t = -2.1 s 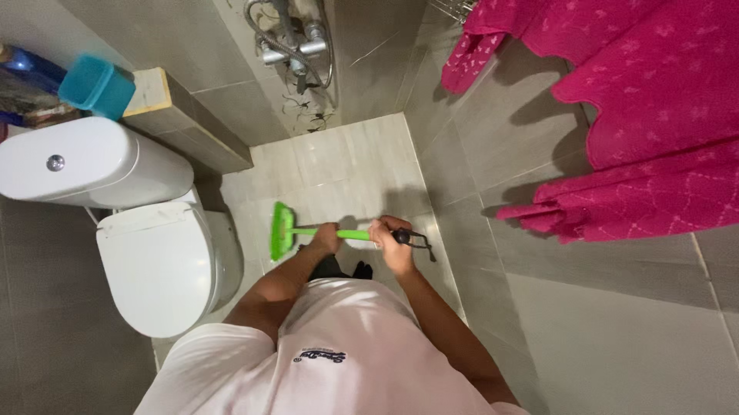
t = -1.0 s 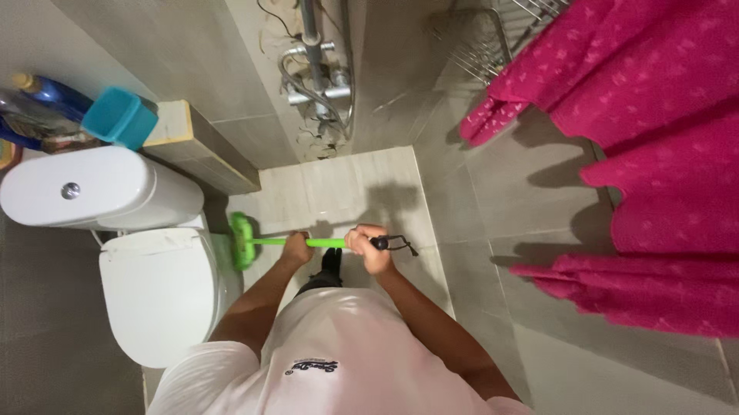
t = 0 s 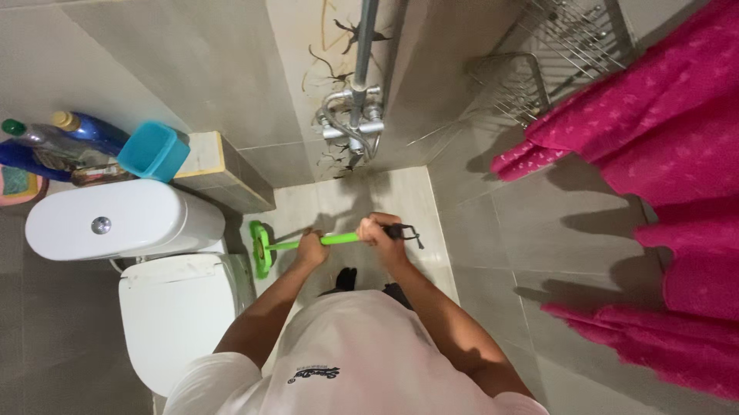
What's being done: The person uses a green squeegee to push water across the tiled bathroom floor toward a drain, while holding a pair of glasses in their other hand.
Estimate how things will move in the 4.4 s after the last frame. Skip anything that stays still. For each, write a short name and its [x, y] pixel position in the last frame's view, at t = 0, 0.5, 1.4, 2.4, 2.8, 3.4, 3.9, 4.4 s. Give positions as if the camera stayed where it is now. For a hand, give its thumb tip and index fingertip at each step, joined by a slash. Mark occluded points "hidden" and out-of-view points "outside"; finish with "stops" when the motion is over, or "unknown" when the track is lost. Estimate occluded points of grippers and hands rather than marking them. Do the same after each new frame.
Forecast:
green long-handled floor squeegee brush: [322, 241] [350, 230] [393, 191] [409, 222] [436, 220] [366, 288] [421, 301] [369, 325]
left hand: [329, 241]/[326, 235] [367, 231]/[367, 229] [397, 196]/[391, 191] [404, 226]/[401, 224] [430, 224]/[426, 217] [361, 286]/[360, 283] [423, 288]/[424, 288] [364, 318]/[360, 314]
right hand: [367, 221]/[376, 241] [351, 225]/[370, 237] [438, 166]/[446, 179] [455, 195]/[466, 207] [474, 207]/[479, 219] [416, 270]/[430, 284] [416, 342]/[433, 348] [436, 314]/[436, 322]

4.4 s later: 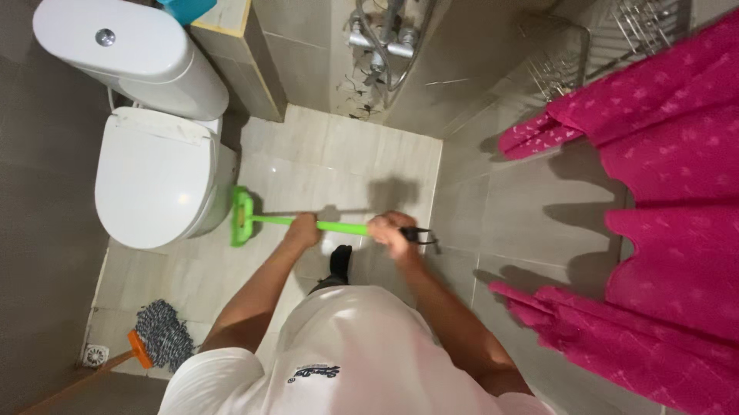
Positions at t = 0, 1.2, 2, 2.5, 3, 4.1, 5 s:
green long-handled floor squeegee brush: [318, 225] [357, 283] [387, 325] [306, 343] [326, 402] outside outside
left hand: [318, 228]/[316, 224] [353, 277]/[350, 274] [383, 314]/[377, 307] [306, 328]/[303, 324] [354, 390]/[355, 383] [335, 399]/[332, 389] outside
right hand: [380, 225]/[378, 232] [426, 290]/[429, 308] [448, 364]/[446, 379] [329, 376]/[335, 386] outside outside outside

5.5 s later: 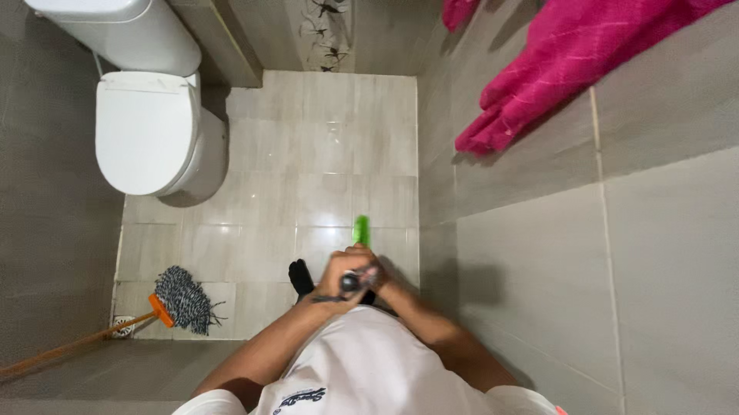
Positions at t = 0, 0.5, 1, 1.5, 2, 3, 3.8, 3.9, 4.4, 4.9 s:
green long-handled floor squeegee brush: [358, 251] [320, 240] [290, 217] [239, 206] [249, 189] [289, 135] [280, 64] [295, 63] [304, 39] [289, 20]
left hand: [374, 268]/[357, 274] [269, 248]/[263, 256] [254, 207]/[248, 218] [160, 197]/[169, 211] [197, 185]/[194, 198] [239, 116]/[237, 126] [224, 18]/[219, 41] [240, 19]/[239, 41] outside outside
right hand: [340, 265]/[344, 261] [333, 249]/[338, 240] [299, 227]/[305, 227] [267, 218]/[272, 213] [264, 202]/[271, 189] [301, 146]/[302, 145] [292, 88]/[296, 89] [304, 83]/[309, 83] [301, 72]/[304, 75] [294, 60]/[293, 67]

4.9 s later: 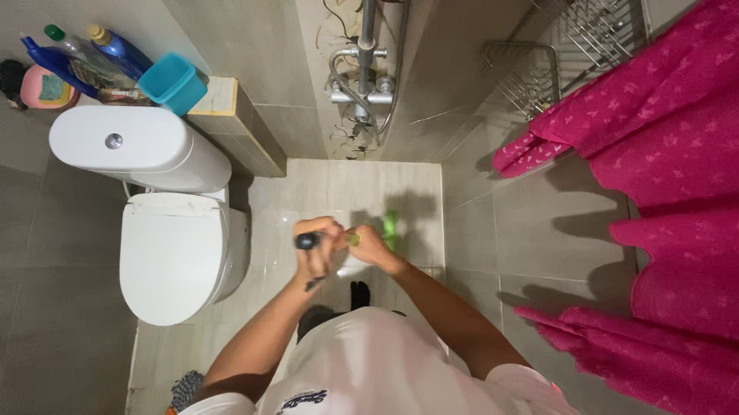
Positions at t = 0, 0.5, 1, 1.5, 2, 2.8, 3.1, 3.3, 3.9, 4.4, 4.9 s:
green long-handled floor squeegee brush: [353, 239] [365, 220] [334, 210] [356, 181] [319, 161] [319, 157] [266, 149] [232, 157] [241, 215] [229, 273] [270, 276]
left hand: [331, 225]/[327, 243] [333, 211]/[328, 222] [343, 184]/[341, 194] [318, 166]/[318, 179] [315, 148]/[308, 156] [285, 137]/[285, 152] [266, 144]/[261, 148] [196, 142]/[207, 145] [210, 222]/[215, 236] [178, 320]/[205, 328] [240, 322]/[256, 326]
right hand: [347, 243]/[344, 248] [359, 222]/[360, 219] [318, 221]/[315, 217] [351, 183]/[352, 178] [311, 179]/[314, 177] [321, 170]/[328, 169] [269, 170]/[271, 172] [246, 179]/[248, 176] [260, 233]/[263, 222] [252, 275]/[252, 273] [281, 273]/[285, 269]

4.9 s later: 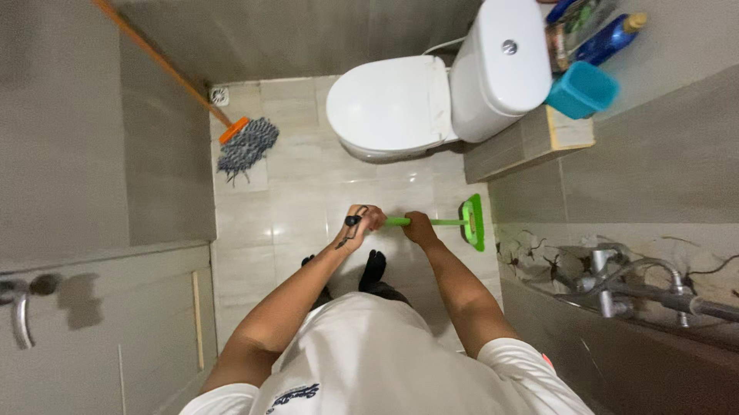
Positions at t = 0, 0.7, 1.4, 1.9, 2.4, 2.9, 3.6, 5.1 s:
green long-handled floor squeegee brush: [405, 221] [372, 242] [273, 262] [317, 290] [401, 302] [390, 344] [406, 334] [458, 399]
left hand: [373, 214]/[368, 227] [323, 252]/[324, 256] [237, 267]/[248, 272] [240, 325]/[262, 324] [369, 327]/[367, 332] [378, 411]/[365, 408] [379, 361]/[376, 371] outside
right hand: [399, 222]/[403, 224] [371, 245]/[376, 242] [269, 258]/[273, 256] [324, 284]/[330, 282] [392, 295]/[394, 295] [372, 329]/[380, 330] [396, 320]/[397, 318] [432, 392]/[432, 382]

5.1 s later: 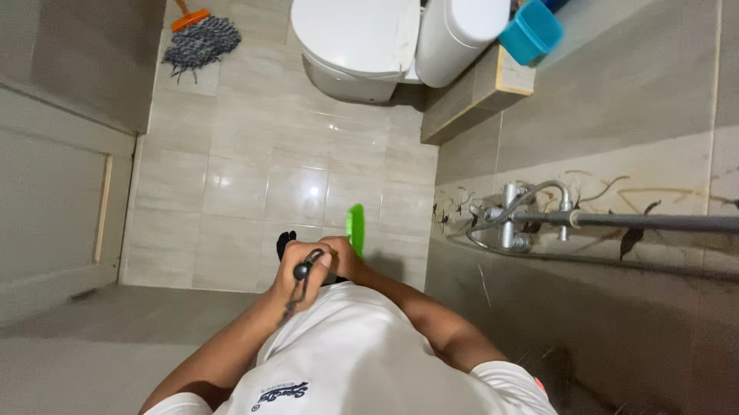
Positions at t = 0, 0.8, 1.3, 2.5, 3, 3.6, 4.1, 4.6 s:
green long-handled floor squeegee brush: [334, 249] [386, 209] [333, 185] [299, 147] [354, 125] [349, 84] [368, 64] [338, 49]
left hand: [327, 258]/[312, 272] [371, 204]/[361, 221] [335, 178]/[319, 195] [277, 132]/[260, 144] [305, 93]/[299, 109] [347, 59]/[335, 74] [330, 5]/[322, 40] outside/[318, 16]
right hand: [317, 261]/[321, 255] [376, 214]/[377, 213] [314, 209]/[319, 206] [291, 175]/[302, 175] [352, 139]/[355, 142] [333, 117]/[336, 113] [353, 95]/[359, 99] [326, 84]/[322, 79]

